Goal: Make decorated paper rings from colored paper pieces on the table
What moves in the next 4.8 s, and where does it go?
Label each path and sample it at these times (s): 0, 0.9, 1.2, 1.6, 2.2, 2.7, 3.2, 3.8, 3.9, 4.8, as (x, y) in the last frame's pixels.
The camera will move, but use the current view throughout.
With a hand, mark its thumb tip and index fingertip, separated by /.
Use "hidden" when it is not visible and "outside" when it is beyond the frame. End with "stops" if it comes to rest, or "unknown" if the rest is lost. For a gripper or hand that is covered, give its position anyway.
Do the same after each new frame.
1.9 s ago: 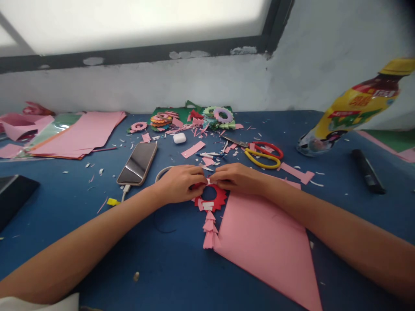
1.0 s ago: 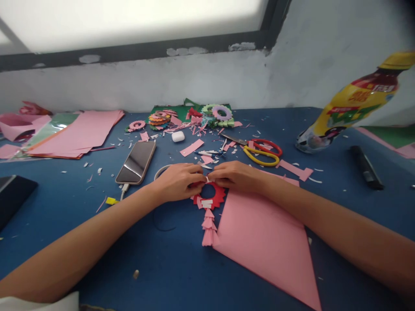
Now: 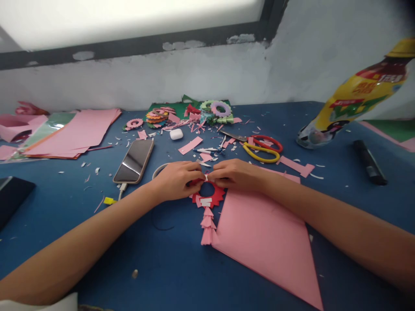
red paper ring with pink tree tassel: (207, 198) (207, 195) (206, 194) (200, 193) (204, 174) (209, 151) (214, 163) (215, 166) (216, 162) (216, 167)
left hand: (201, 182)/(204, 181) (201, 181)/(208, 181) (200, 173)/(198, 172) (199, 176)/(199, 178) (200, 164)/(195, 155) (209, 168)/(206, 166) (214, 186)/(207, 190) (213, 190)/(210, 194) (216, 189)/(211, 191) (213, 195)/(210, 191)
right hand: (214, 180)/(211, 184) (222, 159)/(219, 163) (245, 143)/(239, 147) (242, 133)/(237, 135) (213, 180)/(218, 186) (220, 168)/(223, 171) (214, 190)/(219, 190) (222, 190)/(219, 193) (222, 188)/(219, 189) (220, 196)/(221, 193)

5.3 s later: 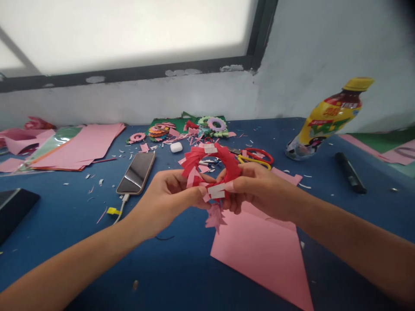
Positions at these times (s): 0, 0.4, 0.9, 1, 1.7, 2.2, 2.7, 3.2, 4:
red paper ring with pink tree tassel: (211, 173) (215, 161) (228, 165) (231, 167) (210, 181) (232, 177) (253, 167) (247, 169) (229, 176)
left hand: (212, 188)/(217, 188) (209, 177)/(210, 165) (208, 179)/(201, 146) (217, 200)/(219, 163) (202, 170)/(212, 164) (213, 181)/(221, 176) (211, 177)/(216, 177) (215, 184)/(218, 179) (249, 229)/(244, 212)
right hand: (221, 189)/(218, 197) (223, 184)/(217, 183) (219, 199)/(223, 187) (218, 195)/(224, 189) (236, 155)/(228, 150) (249, 156)/(244, 163) (279, 134)/(273, 141) (275, 137)/(269, 147) (241, 143)/(241, 149)

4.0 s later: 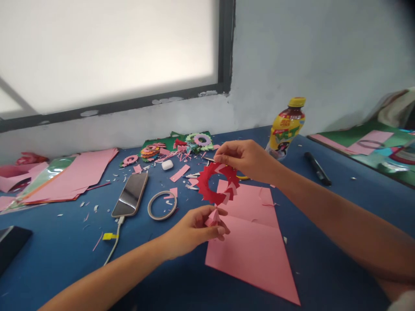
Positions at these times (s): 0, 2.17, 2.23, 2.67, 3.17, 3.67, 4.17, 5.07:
red paper ring with pink tree tassel: (218, 186) (229, 190) stops
dark green paper sheet: (169, 143) (172, 140) (172, 141) (175, 129) (174, 126) (179, 126) stops
bunch of purple and green paper rings: (199, 141) (199, 141) (199, 141) (199, 141) (199, 141) (202, 135) (204, 136) (204, 124)
right hand: (214, 159)/(217, 163) (204, 131)/(206, 132) (204, 129)/(206, 131) (211, 116)/(214, 118) (209, 120)/(211, 120) (211, 131)/(213, 132) (212, 134)/(214, 132) (208, 121)/(208, 118)

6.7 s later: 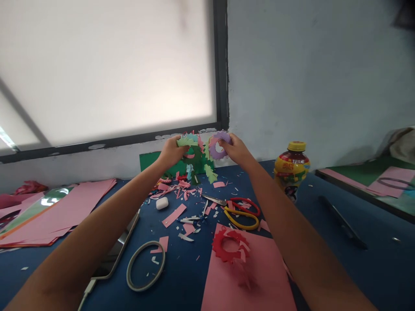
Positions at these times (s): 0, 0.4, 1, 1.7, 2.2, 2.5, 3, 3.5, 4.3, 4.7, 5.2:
bunch of purple and green paper rings: (204, 148) (207, 145) (207, 144) (203, 159) (203, 162) (201, 164) (201, 166) (202, 166) (205, 159) stops
left hand: (188, 148)/(189, 145) (186, 150)/(191, 146) (185, 150)/(190, 146) (186, 157)/(186, 155) (187, 159)/(187, 160) (190, 161)/(189, 160) (198, 156)/(194, 160) (201, 150)/(201, 155) (201, 150)/(204, 147) (203, 153)/(202, 142) (192, 157)/(189, 139)
right hand: (218, 140)/(220, 142) (221, 135)/(224, 139) (223, 131)/(225, 132) (210, 154)/(211, 150) (212, 158)/(208, 153) (209, 161)/(202, 155) (208, 160)/(198, 157) (208, 160)/(199, 154) (210, 153)/(202, 145) stops

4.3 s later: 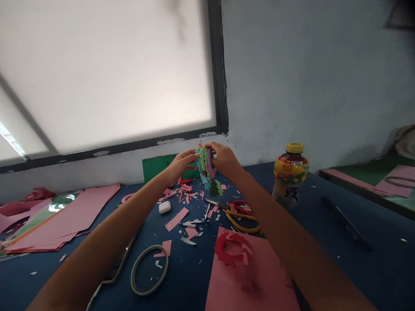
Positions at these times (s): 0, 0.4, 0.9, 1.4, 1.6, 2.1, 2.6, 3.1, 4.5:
light blue and pink paper ring: hidden hidden hidden hidden hidden (180, 170) (182, 215) stops
left hand: (201, 154)/(204, 151) (203, 158)/(202, 147) (193, 161)/(189, 144) (193, 157)/(192, 144) (195, 159)/(194, 146) (182, 166)/(182, 159) (177, 165)/(185, 166) (193, 156)/(201, 165) (195, 157)/(202, 161)
right hand: (210, 157)/(203, 149) (213, 157)/(205, 148) (212, 158)/(205, 151) (211, 161)/(203, 153) (211, 162)/(204, 156) (212, 160)/(209, 152) (210, 162)/(206, 155) (210, 162)/(204, 154) (203, 161)/(198, 148)

